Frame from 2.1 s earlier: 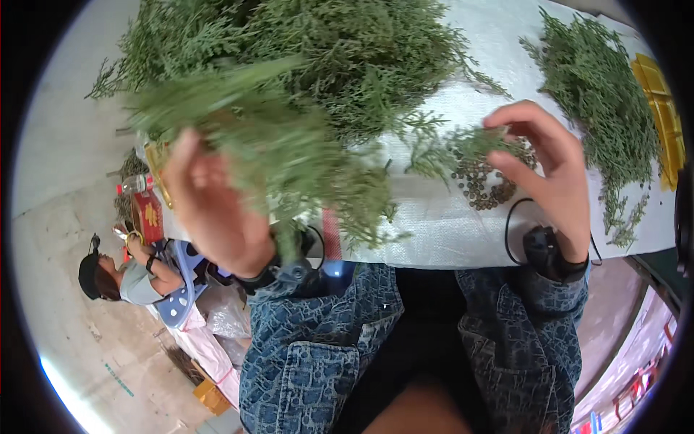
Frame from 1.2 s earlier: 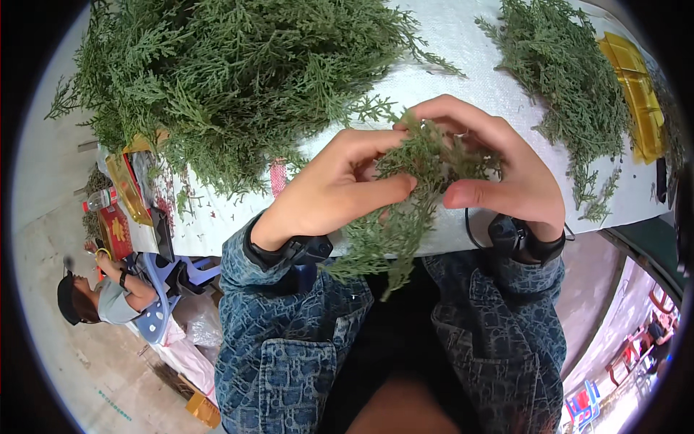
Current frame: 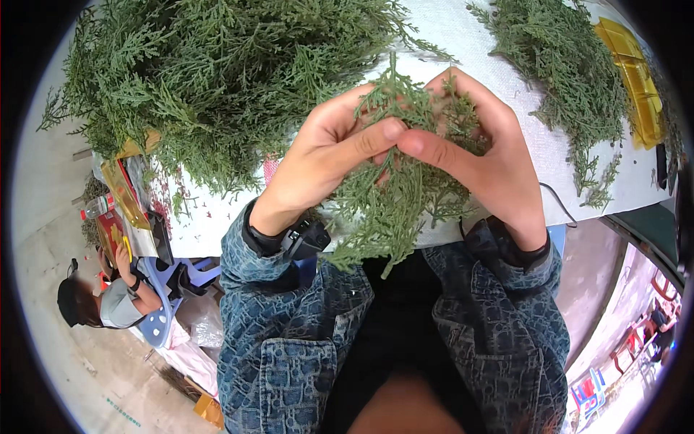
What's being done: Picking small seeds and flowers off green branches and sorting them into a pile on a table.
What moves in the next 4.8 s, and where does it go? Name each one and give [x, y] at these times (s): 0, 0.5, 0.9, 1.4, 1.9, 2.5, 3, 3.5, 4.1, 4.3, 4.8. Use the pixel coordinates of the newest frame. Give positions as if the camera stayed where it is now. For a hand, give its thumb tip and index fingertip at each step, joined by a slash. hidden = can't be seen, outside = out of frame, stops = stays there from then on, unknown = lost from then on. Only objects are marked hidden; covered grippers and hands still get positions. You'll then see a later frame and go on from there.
handful of green cypress branches: [407, 174] [432, 168] [453, 160] [544, 171] [537, 160] [492, 133] [563, 159] [485, 122] [429, 127] [457, 136] [492, 145]
left hand: [397, 123]/[414, 103] [389, 120]/[407, 133] [320, 64]/[342, 102] [315, 80]/[343, 89] [373, 158]/[364, 79] [424, 161]/[434, 121] [403, 114]/[398, 80] [437, 172]/[408, 98] [427, 169]/[388, 97] [439, 188]/[418, 104] [402, 135]/[390, 94]
right hand: [404, 142]/[419, 107] [442, 135]/[445, 121] [533, 65]/[500, 70] [591, 57]/[590, 73] [555, 53]/[547, 62] [543, 56]/[536, 56] [610, 79]/[612, 85] [584, 73]/[569, 73] [629, 117]/[589, 115] [505, 98]/[483, 80] [526, 117]/[522, 95]

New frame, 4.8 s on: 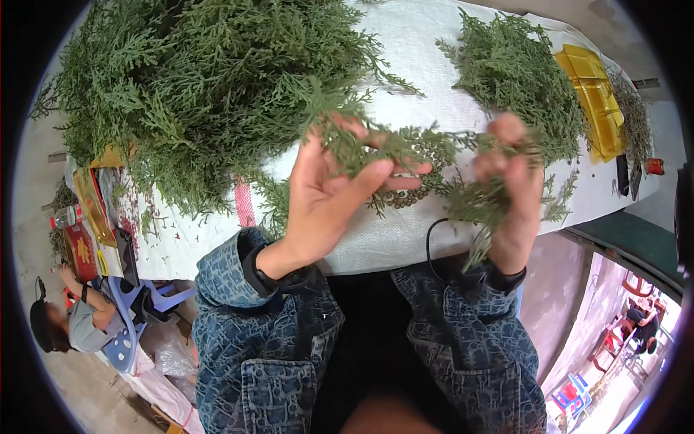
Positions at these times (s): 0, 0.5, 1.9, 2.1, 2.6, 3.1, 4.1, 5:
handful of green cypress branches: [466, 179] [566, 209] [462, 226] [471, 220] [448, 233] [452, 239] [435, 209] [444, 189]
small green cypress sprig: [274, 202] [274, 202] [274, 202] [274, 202] [274, 202] [274, 202] [274, 202] [256, 198]
left hand: [380, 169]/[371, 129] [369, 159]/[365, 121] [406, 248]/[392, 191] [343, 298]/[345, 296] [341, 326]/[341, 323] [338, 330]/[338, 326] [340, 335]/[339, 330] [290, 193]/[265, 187]
right hand: [499, 152]/[495, 131] [612, 180]/[605, 163] [467, 227]/[460, 201] [458, 223]/[453, 201] [445, 238]/[429, 219] [443, 246]/[438, 228] [421, 218]/[425, 199] [398, 194]/[419, 176]

